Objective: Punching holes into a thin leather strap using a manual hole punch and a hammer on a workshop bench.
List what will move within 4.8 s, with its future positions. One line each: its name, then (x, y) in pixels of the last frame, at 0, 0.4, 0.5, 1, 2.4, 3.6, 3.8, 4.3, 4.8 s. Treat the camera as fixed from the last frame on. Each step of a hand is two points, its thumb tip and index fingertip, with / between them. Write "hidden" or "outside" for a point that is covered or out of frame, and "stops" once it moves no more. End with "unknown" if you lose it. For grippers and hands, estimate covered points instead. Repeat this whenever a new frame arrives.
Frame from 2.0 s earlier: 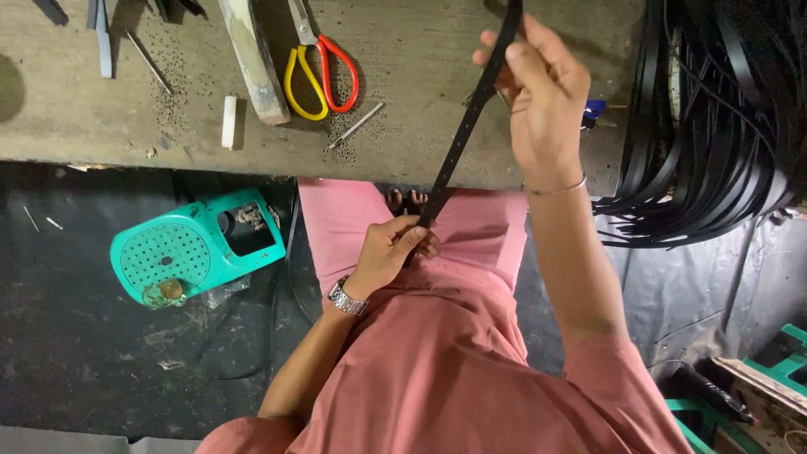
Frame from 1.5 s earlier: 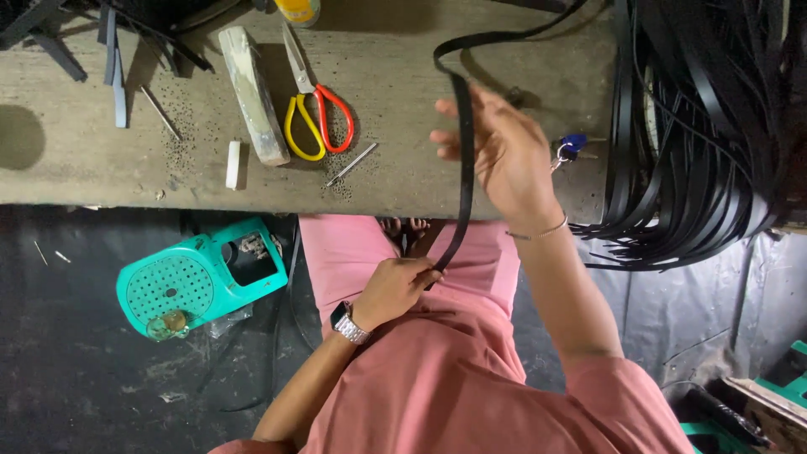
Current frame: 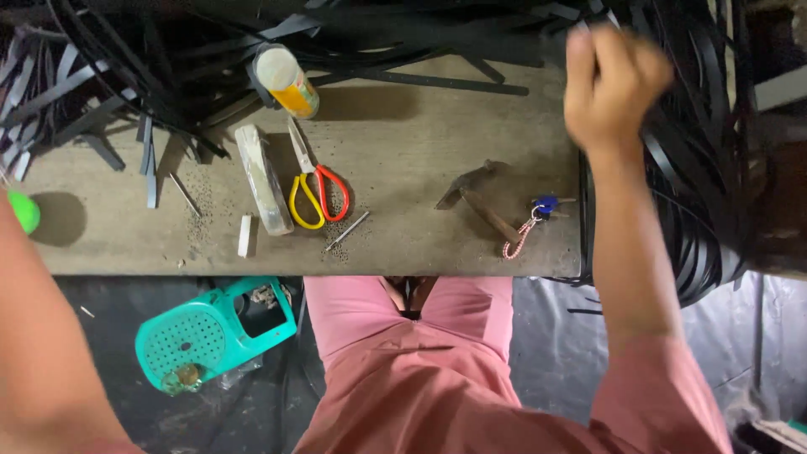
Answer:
plain black leather strap: hidden hidden hidden hidden (631, 251) (426, 158) (402, 160) stops
right hand: (582, 32)/(588, 60) (525, 43)/(528, 33) (522, 85)/(522, 79) (493, 256)/(492, 240) (573, 282)/(579, 274) (430, 126)/(433, 144) (436, 156)/(432, 147) (404, 247)/(400, 221) (403, 207)/(402, 187)

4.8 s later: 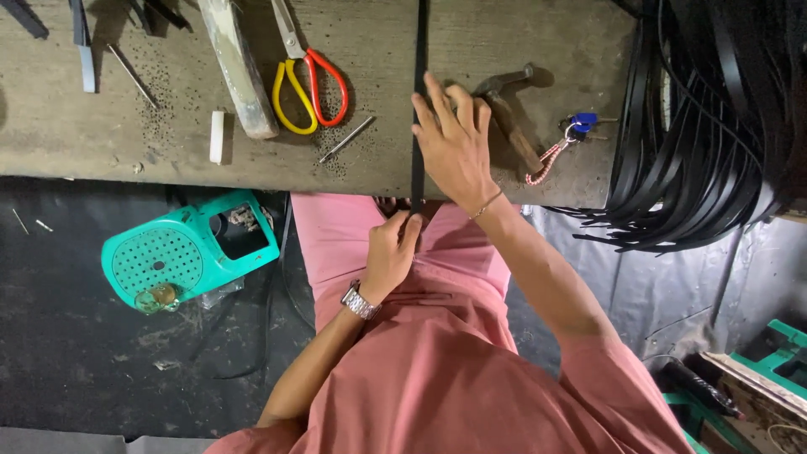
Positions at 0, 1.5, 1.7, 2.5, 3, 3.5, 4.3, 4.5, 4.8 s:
plain black leather strap: (421, 57) (383, 89) stops
thin metal hole punch: (347, 139) (346, 172) (340, 164) (352, 168) (357, 179) (372, 196) stops
small white wax stick: (217, 136) (217, 136) (217, 136) (217, 136) (215, 140) (353, 190) (365, 191) stops
left hand: (416, 217)/(420, 228) (336, 167)/(333, 162) (327, 170)/(326, 167) (283, 172)/(277, 166) (217, 146)/(215, 149) (355, 191)/(348, 186) (363, 203)/(378, 218) (362, 203)/(376, 223) (363, 203)/(375, 228)
right hand: (414, 126)/(414, 100) (347, 173)/(345, 164) (349, 166)/(340, 150) (349, 168)/(359, 169) (363, 186)/(353, 192) (379, 210)/(372, 191) (370, 211)/(363, 199) stops

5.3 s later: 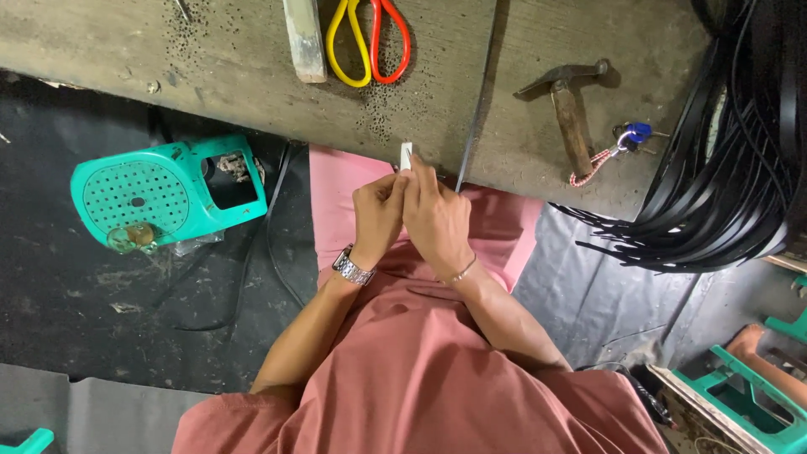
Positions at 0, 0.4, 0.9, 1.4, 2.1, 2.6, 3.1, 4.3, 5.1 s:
thin metal hole punch: (411, 161) (412, 153) (412, 171) (416, 125) (387, 136) (401, 156) (368, 159) (327, 98) (325, 91)
small white wax stick: (405, 160) (405, 160) (406, 159) (391, 161) (275, 76) stops
long grey sharpening stone: (303, 21) (303, 21) (303, 21) (303, 21) (303, 21) (316, 48) (320, 80) (317, 70) (317, 68)
left hand: (403, 176)/(409, 201) (403, 178)/(412, 193) (404, 178)/(414, 191) (384, 176)/(399, 197) (332, 61)/(299, 77) (347, 111)/(330, 134) (361, 145)/(339, 148) (346, 149)/(345, 158) (355, 147)/(344, 148)
right hand: (412, 182)/(408, 160) (412, 176)/(406, 160) (412, 181)/(407, 173) (421, 145)/(413, 128) (399, 152)/(390, 133) (412, 170)/(398, 153) (372, 164)/(359, 144) (334, 112)/(322, 102) (337, 112)/(331, 105)

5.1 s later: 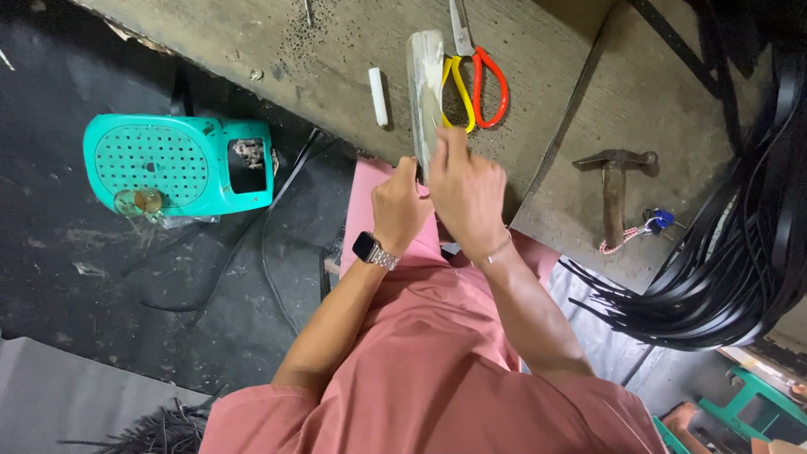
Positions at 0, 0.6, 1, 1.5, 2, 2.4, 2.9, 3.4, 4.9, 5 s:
thin metal hole punch: (438, 127) (433, 125) (432, 122) (436, 153) (438, 116) (436, 117) (434, 153) (438, 130) (436, 122) (440, 133)
right hand: (442, 148)/(438, 141) (438, 142)/(433, 136) (439, 140)/(432, 133) (440, 161)/(437, 153) (433, 140)/(439, 130) (437, 141)/(436, 139) (440, 160)/(435, 157) (435, 144)/(435, 139) (438, 138)/(436, 137) (438, 151)/(437, 150)

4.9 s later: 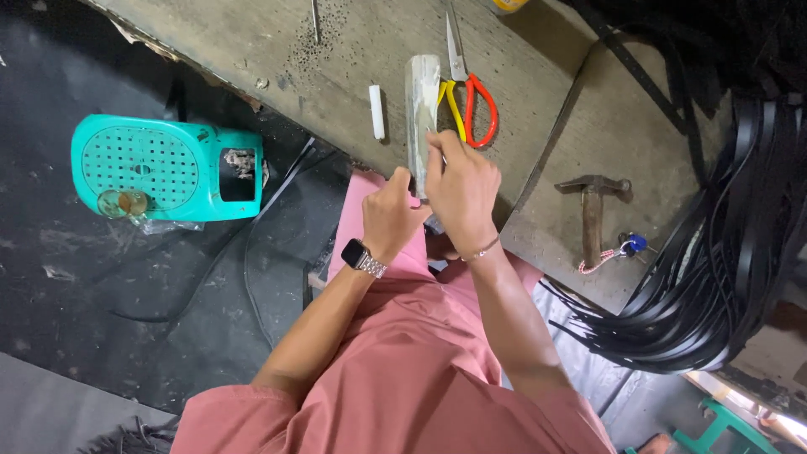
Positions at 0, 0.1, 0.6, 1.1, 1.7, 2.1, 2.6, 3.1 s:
thin metal hole punch: (431, 136) (435, 147) (437, 154) (437, 139) (432, 132) (431, 134) (434, 160) (434, 128)

